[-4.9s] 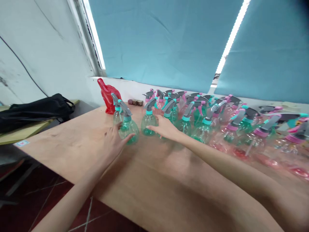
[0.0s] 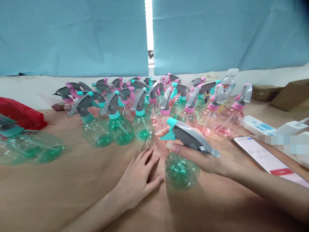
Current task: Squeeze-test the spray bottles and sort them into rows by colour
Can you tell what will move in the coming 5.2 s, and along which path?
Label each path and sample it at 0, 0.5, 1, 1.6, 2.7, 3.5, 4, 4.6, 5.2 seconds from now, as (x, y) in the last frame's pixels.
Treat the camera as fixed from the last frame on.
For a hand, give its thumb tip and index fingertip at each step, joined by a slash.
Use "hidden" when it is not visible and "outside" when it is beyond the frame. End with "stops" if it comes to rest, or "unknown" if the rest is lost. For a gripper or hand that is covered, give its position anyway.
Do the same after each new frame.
right hand: (169, 147)/(166, 148) (169, 146)/(155, 134) (168, 148)/(160, 135) (169, 149)/(163, 137) (172, 144)/(185, 149) (170, 147)/(163, 136) (170, 155)/(161, 135) (172, 157)/(165, 150) (173, 158)/(168, 154)

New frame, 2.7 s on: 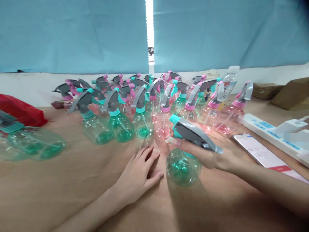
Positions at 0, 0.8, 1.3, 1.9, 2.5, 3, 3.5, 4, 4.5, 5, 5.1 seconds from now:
right hand: (172, 140)/(185, 145) (170, 143)/(163, 133) (170, 151)/(161, 131) (172, 153)/(165, 146) (173, 154)/(168, 150) (172, 149)/(165, 144) (171, 150)/(167, 148) (170, 150)/(167, 144) (173, 149)/(158, 128) (174, 150)/(162, 145) (175, 150)/(163, 146)

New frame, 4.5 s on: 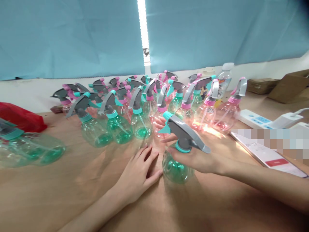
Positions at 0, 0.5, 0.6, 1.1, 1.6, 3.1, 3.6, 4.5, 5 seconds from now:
right hand: (169, 148)/(154, 128) (170, 149)/(157, 145) (171, 149)/(159, 145) (172, 148)/(158, 152) (174, 146)/(190, 151) (167, 147)/(153, 127) (168, 147)/(155, 125) (169, 148)/(156, 126) (168, 148)/(161, 144)

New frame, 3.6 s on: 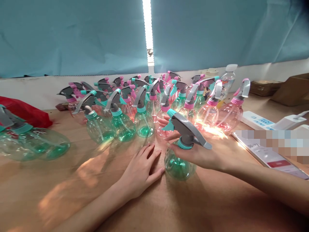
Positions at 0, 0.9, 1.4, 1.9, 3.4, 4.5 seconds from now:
green spray bottle with grey head: (181, 156) (181, 156) (181, 156) (181, 156) (163, 167) (67, 151)
left hand: (164, 169)/(162, 152) (164, 169)/(162, 151) (164, 169)/(163, 152) (164, 169)/(162, 152) (168, 193)/(155, 150) (72, 154)/(56, 145)
right hand: (171, 144)/(160, 122) (172, 145)/(161, 123) (171, 144)/(165, 141) (176, 146)/(162, 129) (154, 149)/(150, 135) (77, 138)/(101, 118)

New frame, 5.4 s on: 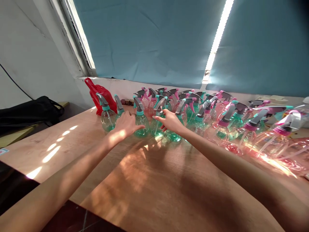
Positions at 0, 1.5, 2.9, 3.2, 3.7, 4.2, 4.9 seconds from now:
green spray bottle with grey head: (158, 123) (202, 167) (253, 163) stops
left hand: (142, 124)/(136, 119) (212, 192)/(203, 150) (228, 190)/(216, 157) (228, 190)/(217, 158) stops
right hand: (154, 117)/(160, 111) (223, 169)/(205, 143) (247, 143)/(253, 147) (243, 143)/(241, 143) (246, 144)/(235, 133) stops

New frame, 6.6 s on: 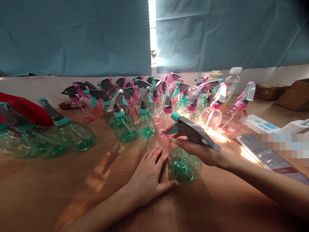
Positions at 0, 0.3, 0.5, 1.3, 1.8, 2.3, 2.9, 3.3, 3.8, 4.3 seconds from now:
right hand: (174, 141)/(162, 129) (175, 141)/(170, 140) (177, 142)/(176, 139) (175, 141)/(170, 132) (174, 141)/(169, 131) (175, 143)/(169, 131) (174, 143)/(169, 131) (175, 143)/(168, 128) (174, 143)/(168, 131) (174, 139)/(174, 137)

